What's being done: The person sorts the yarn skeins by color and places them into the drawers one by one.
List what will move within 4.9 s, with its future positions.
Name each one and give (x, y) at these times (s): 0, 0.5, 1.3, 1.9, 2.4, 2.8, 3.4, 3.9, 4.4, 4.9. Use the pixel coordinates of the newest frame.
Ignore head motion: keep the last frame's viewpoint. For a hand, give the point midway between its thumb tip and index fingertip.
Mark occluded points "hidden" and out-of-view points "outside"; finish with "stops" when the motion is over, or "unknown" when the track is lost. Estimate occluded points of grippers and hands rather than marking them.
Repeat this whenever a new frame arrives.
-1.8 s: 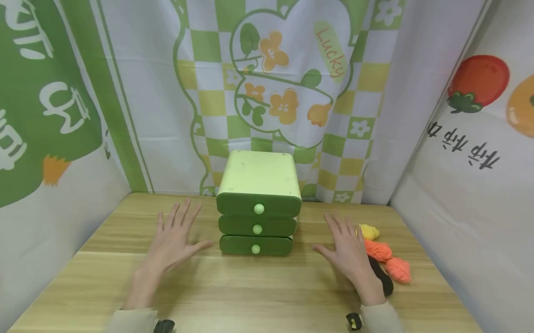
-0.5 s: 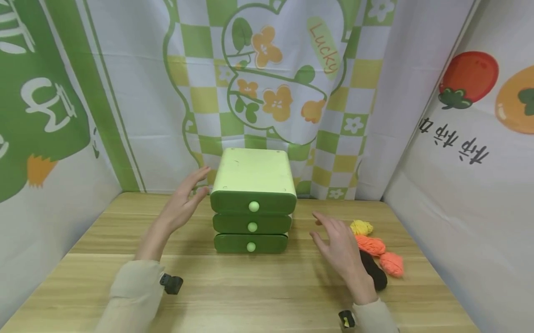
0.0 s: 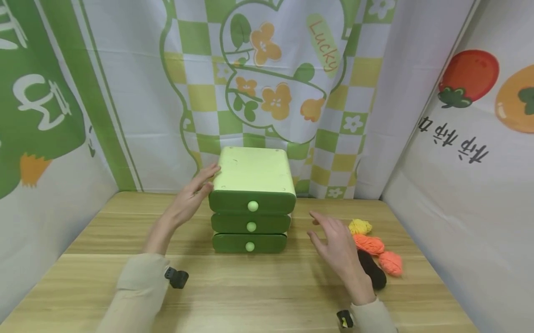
green top drawer with round knob: (253, 203) (253, 203) (253, 203) (253, 203) (253, 203) (253, 203) (253, 207) (251, 215) (251, 224) (251, 225)
right hand: (301, 222) (296, 221) (276, 216) (256, 211) (247, 208) (243, 209) (243, 211) (241, 221) (241, 232) (241, 235)

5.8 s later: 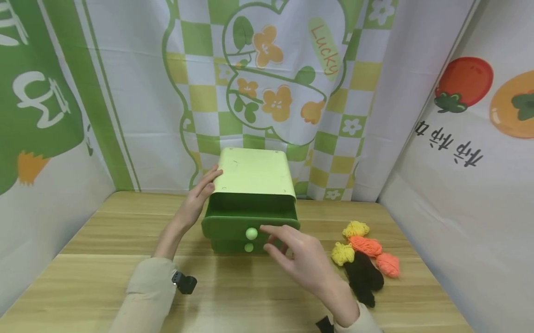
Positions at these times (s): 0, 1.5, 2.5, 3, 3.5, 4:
right hand: (256, 237) (307, 221) (320, 226) (324, 234) (328, 244) (328, 251)

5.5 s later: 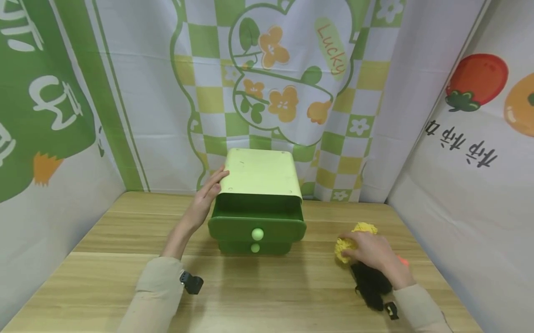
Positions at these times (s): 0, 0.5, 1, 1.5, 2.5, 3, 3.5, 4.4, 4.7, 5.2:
yellow yarn skein: (345, 249) (340, 238) (335, 228) (327, 215) (278, 197) (256, 198) (246, 200) (237, 207) stops
right hand: (331, 243) (327, 233) (321, 223) (313, 212) (265, 195) (243, 195) (235, 198) (240, 195) (248, 190) (273, 181)

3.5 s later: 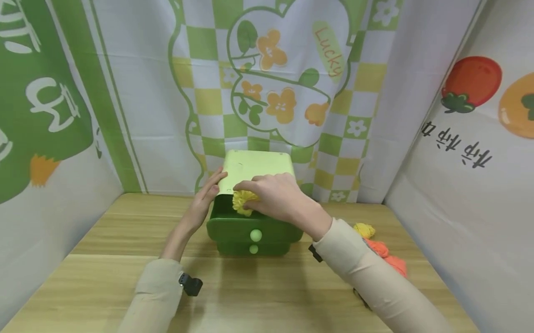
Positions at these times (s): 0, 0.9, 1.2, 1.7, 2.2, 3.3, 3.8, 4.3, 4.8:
yellow yarn skein: (244, 202) (236, 209) stops
right hand: (234, 199) (239, 196) (247, 191) (271, 182) (290, 181) (319, 202) (333, 212) (347, 225) (350, 228)

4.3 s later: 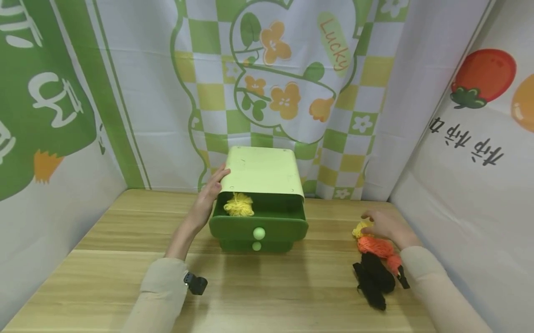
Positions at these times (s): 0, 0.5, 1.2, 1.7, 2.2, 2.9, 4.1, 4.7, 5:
yellow yarn skein: (363, 229) (364, 229) (364, 230) (367, 230) (367, 222) (353, 203) (318, 188) (287, 197) (278, 200)
right hand: (351, 223) (354, 226) (356, 228) (361, 227) (360, 219) (347, 198) (314, 185) (285, 192) (274, 196)

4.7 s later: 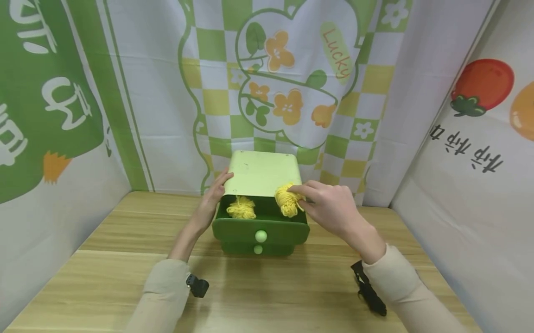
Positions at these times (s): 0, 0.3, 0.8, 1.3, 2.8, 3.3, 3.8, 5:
green top drawer with round knob: (260, 228) (260, 228) (260, 228) (260, 228) (260, 228) (260, 228) (261, 227) (263, 216)
yellow yarn skein: (290, 200) (280, 202) (276, 206) (277, 211) stops
right hand: (287, 195) (277, 199) (278, 200) (287, 203) (281, 228) (263, 238) (254, 243) (258, 223)

